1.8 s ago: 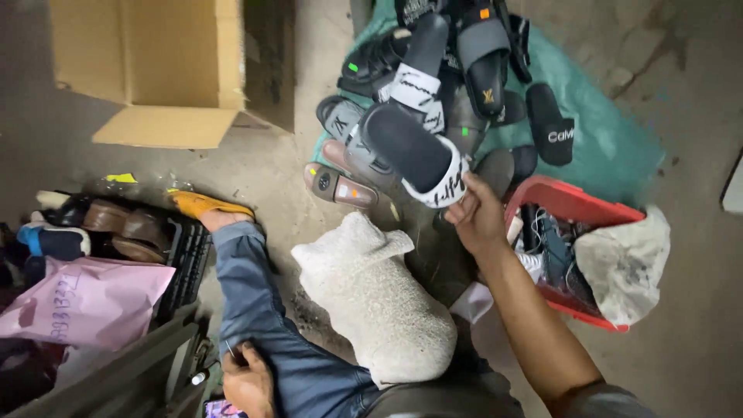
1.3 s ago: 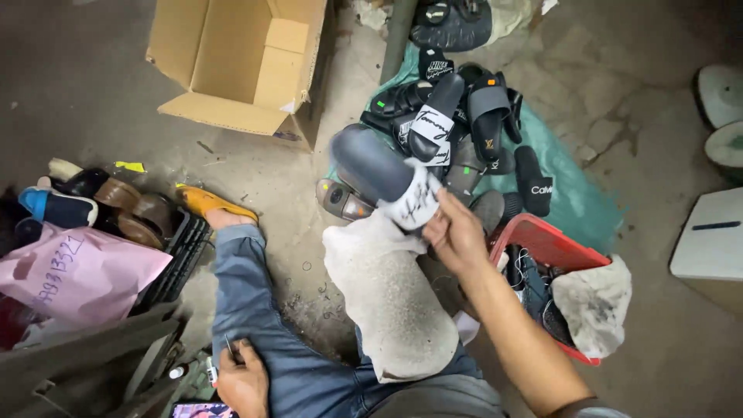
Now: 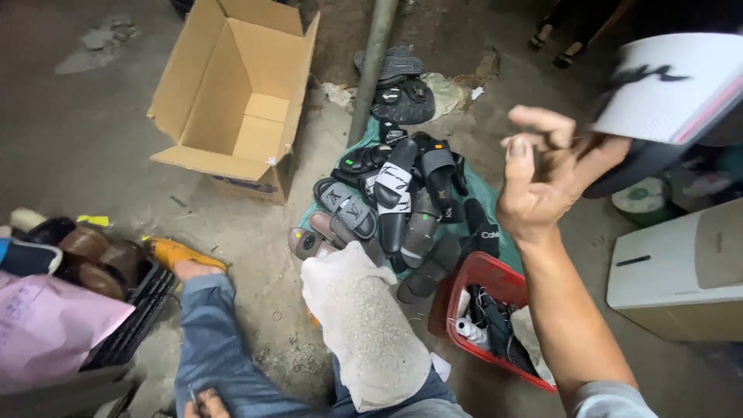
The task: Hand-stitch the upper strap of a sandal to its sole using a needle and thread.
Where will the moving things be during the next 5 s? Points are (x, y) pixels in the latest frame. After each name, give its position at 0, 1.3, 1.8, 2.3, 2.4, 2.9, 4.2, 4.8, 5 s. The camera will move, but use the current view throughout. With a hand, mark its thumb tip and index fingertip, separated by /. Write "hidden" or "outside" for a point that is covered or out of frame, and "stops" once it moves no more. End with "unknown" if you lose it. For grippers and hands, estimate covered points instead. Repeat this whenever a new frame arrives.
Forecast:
black slide sandal with white Hilfiger strap: (668, 99) (272, 374) (275, 356) (285, 354) (285, 354) (284, 354) (291, 347) (295, 344) (300, 346)
stitching awl with wooden handle: (197, 404) outside hidden hidden hidden hidden hidden hidden hidden
left hand: (207, 390)/(210, 404) outside outside/(197, 409) outside/(215, 411) outside/(217, 411) outside outside/(219, 401) outside/(202, 412) outside/(219, 416)
right hand: (525, 137)/(623, 119) (336, 341)/(315, 324) (335, 336)/(326, 297) (335, 329)/(334, 283) (335, 329)/(334, 284) (336, 320)/(334, 287) (339, 326)/(338, 279) (349, 325)/(343, 276) (354, 323)/(346, 272)

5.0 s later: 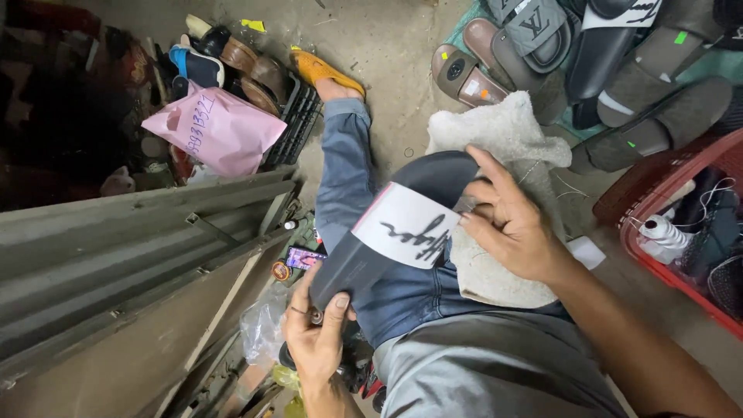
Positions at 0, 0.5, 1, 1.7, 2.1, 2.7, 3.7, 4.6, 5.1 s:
black slide sandal with white Hilfiger strap: (392, 229) (395, 239) (367, 239) (364, 253) (363, 258) (363, 255) (362, 258) (366, 251) (369, 246)
black slide sandal with white Tommy strap: hidden hidden hidden outside outside outside (523, 5) (461, 82) (438, 18)
left hand: (342, 297)/(316, 265) (335, 302)/(324, 282) (318, 295)/(301, 277) unknown
right hand: (464, 220)/(471, 149) (459, 227)/(463, 152) (485, 212)/(472, 175) (620, 15)/outside outside outside (521, 32)/(489, 12) (422, 139)/(430, 125) (465, 118)/(412, 99)

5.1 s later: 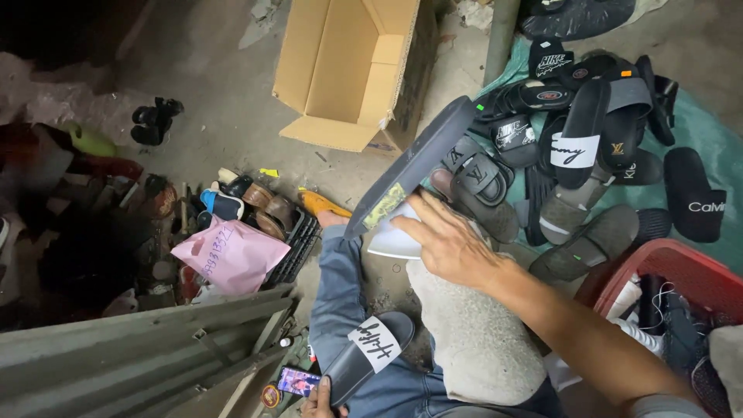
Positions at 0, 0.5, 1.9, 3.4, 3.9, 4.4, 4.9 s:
black slide sandal with white Hilfiger strap: (367, 354) (367, 354) (394, 331) (385, 365) (387, 360) (386, 349) (393, 342)
black slide sandal with white Tommy strap: (409, 174) (423, 197) (528, 206) stops
left hand: (322, 377)/(337, 386) (323, 378)/(333, 387) (339, 374)/(344, 352) (307, 399)/(332, 409) (309, 394)/(331, 407) (300, 398)/(335, 400) (305, 393)/(350, 405)
right hand: (434, 233)/(396, 222) (442, 214)/(437, 185) (514, 255)/(514, 232) (432, 308)/(451, 350) (432, 302)/(449, 345) (431, 293)/(445, 341) (451, 300)/(441, 310)

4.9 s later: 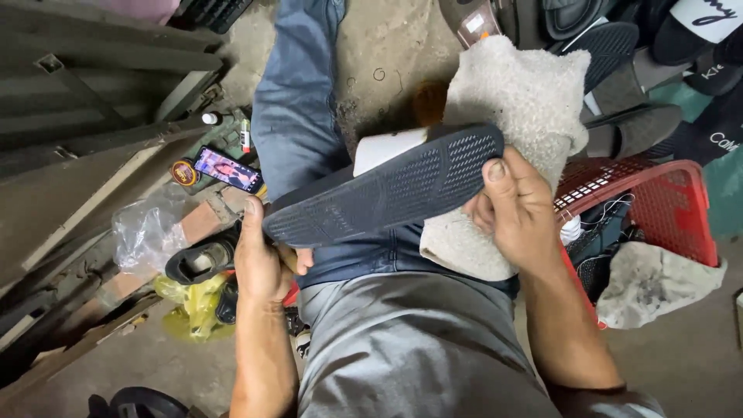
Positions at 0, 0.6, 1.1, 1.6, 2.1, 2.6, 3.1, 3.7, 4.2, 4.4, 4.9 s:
black slide sandal with white Hilfiger strap: (385, 186) (385, 203) (379, 249) (373, 275) (397, 223) (366, 208) (336, 187) (336, 190) (338, 182) stops
stitching awl with wooden handle: hidden (251, 257) (251, 259) (266, 267) (283, 276) (318, 273) (267, 231) (279, 222) hidden hidden hidden
left hand: (245, 209)/(303, 235) (248, 238)/(279, 197) (281, 243)/(276, 206) (263, 257)/(271, 222) (295, 288)/(292, 244) (312, 291)/(326, 260) (265, 244)/(273, 218) (274, 238)/(289, 215) (283, 236)/(300, 208) (284, 233)/(302, 206) (282, 230)/(309, 198)
right hand: (495, 164)/(469, 170) (533, 194)/(470, 144) (457, 253)/(423, 212) (424, 324)/(400, 268) (434, 298)/(435, 238) (406, 289)/(399, 236) (356, 261)/(328, 207) (354, 263)/(343, 194) (358, 251)/(354, 190) stops

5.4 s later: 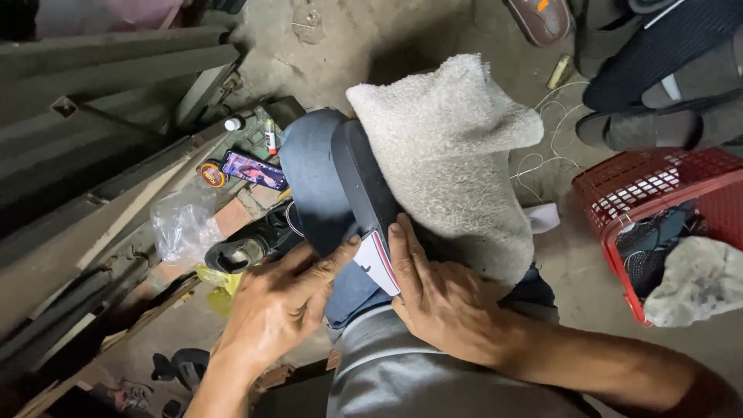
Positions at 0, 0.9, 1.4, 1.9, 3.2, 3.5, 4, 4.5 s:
black slide sandal with white Hilfiger strap: (369, 209) (366, 206) (384, 236) stops
stitching awl with wooden handle: hidden hidden (338, 235) (324, 241) (359, 251) (361, 247) (364, 239) (364, 238)
white thread: hidden hidden (737, 245) (695, 204) (681, 217) (652, 242) (679, 218) (660, 217)
left hand: (321, 273)/(355, 242) (334, 242)/(361, 225) (340, 243)/(358, 232) (326, 255)/(331, 232) (366, 278)/(372, 260) (382, 271)/(387, 257) (374, 273)/(379, 254) (377, 270)/(379, 253)
right hand: (402, 284)/(396, 231) (396, 274)/(394, 229) (463, 300)/(458, 257) (611, 220)/(620, 212) outside (653, 206)/(661, 215) (729, 197)/(732, 189) (644, 206)/(644, 210)

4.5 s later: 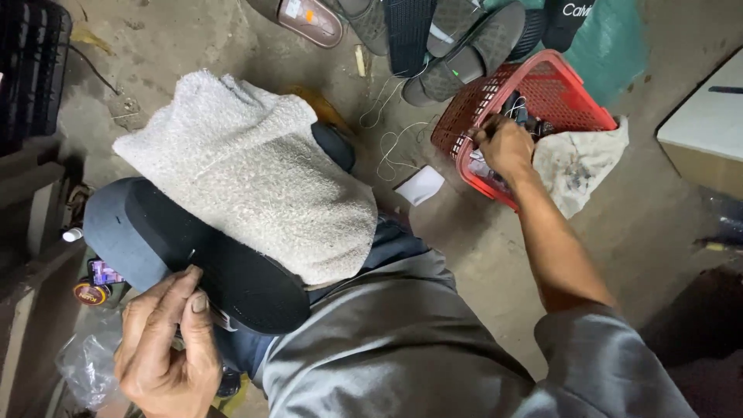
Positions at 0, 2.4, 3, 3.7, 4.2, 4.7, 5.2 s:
stitching awl with wooden handle: (187, 269) (136, 327) stops
white thread: (493, 134) (261, 247) (255, 266) (258, 278) (277, 285) (225, 313) (219, 313)
right hand: (479, 131)/(483, 134) (691, 51)/(714, 72) (509, 128)/(519, 102) (560, 90)/(547, 89) (339, 270)/(313, 248) (332, 234)/(312, 201) (298, 256)/(284, 257)

